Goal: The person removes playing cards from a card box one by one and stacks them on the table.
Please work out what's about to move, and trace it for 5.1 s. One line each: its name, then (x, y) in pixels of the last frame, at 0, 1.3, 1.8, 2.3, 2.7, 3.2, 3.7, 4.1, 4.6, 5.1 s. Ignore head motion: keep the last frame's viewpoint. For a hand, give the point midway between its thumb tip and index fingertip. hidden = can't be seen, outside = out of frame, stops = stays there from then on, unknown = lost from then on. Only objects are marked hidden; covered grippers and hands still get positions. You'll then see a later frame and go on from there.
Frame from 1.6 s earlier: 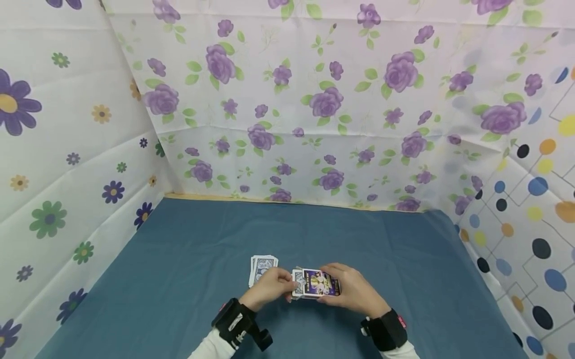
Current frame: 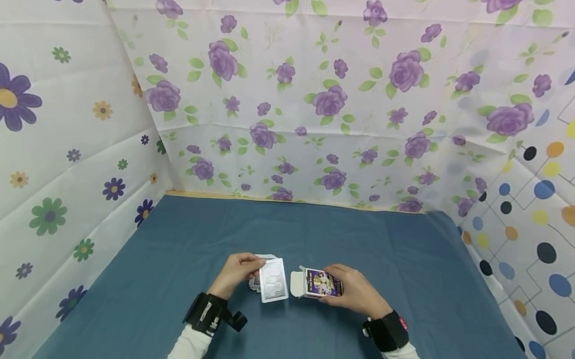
blue-backed playing card: (273, 279) (264, 272) (261, 269) (261, 269) (261, 269) (261, 269) (261, 269) (261, 269) (261, 269) hidden
blue-backed playing card: hidden hidden hidden hidden hidden hidden (296, 287) (292, 281) (281, 274) (267, 272)
left hand: (262, 259) (254, 254) (260, 253) (297, 284) (297, 286) (297, 289) (287, 287) (280, 280) (264, 269) (254, 257)

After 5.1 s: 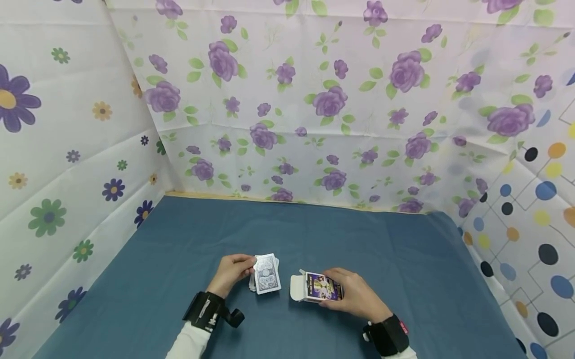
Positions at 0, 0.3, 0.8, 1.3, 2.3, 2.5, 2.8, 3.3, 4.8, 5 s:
blue-backed playing card: hidden hidden hidden hidden hidden hidden hidden (297, 286) (283, 273) (272, 277)
left hand: (254, 257) (254, 253) (251, 255) (250, 255) (299, 283) (299, 284) (300, 286) (291, 284) (265, 262) (260, 260)

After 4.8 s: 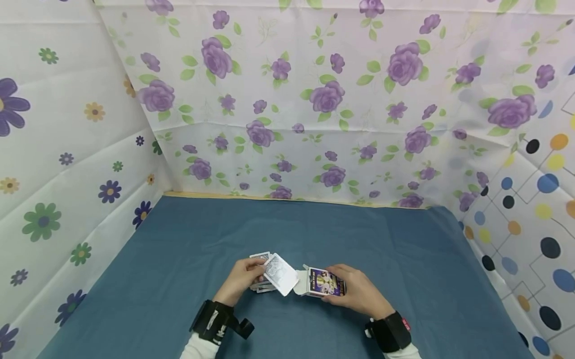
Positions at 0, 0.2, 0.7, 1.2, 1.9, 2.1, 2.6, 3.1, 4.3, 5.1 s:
blue-backed playing card: (280, 274) (269, 278) (259, 273) (258, 272) (257, 266) (257, 266) (257, 266) (257, 266) (257, 266) hidden
blue-backed playing card: hidden hidden hidden hidden hidden hidden hidden (303, 280) (281, 275) (256, 273)
left hand: (264, 261) (259, 259) (252, 255) (249, 256) (271, 261) (294, 277) (301, 285) (301, 283) (267, 272) (249, 257)

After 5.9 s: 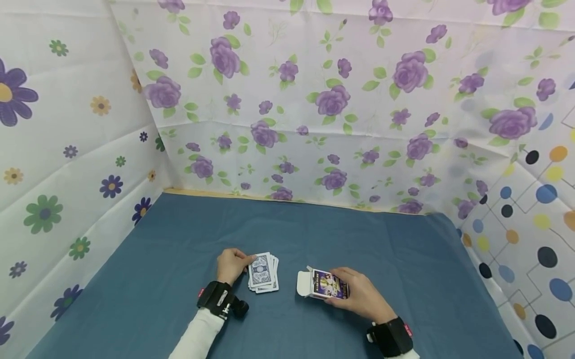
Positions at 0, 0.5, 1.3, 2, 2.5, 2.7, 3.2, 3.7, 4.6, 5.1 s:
blue-backed playing card: hidden hidden hidden hidden hidden hidden (306, 287) (301, 281) (283, 271) (265, 270)
left hand: (250, 257) (251, 257) (249, 254) (304, 284) (303, 289) (304, 290) (300, 288) (289, 280) (268, 265) (252, 255)

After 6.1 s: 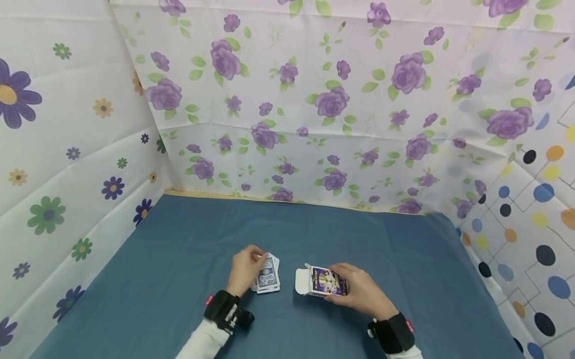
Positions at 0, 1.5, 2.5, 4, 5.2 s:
blue-backed playing card: hidden (296, 281) (266, 274) (266, 270) (266, 266)
left hand: (265, 254) (283, 277) (254, 257) (251, 255) (308, 281)

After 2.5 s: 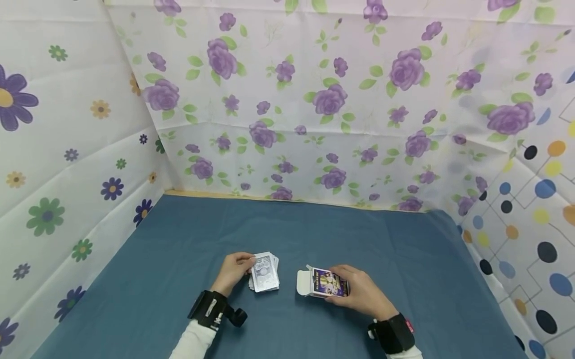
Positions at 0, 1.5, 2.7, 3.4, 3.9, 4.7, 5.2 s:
blue-backed playing card: hidden hidden hidden hidden (301, 282) (283, 272) (266, 270)
left hand: (254, 256) (250, 255) (307, 280) (304, 288) (295, 280) (268, 264) (257, 255)

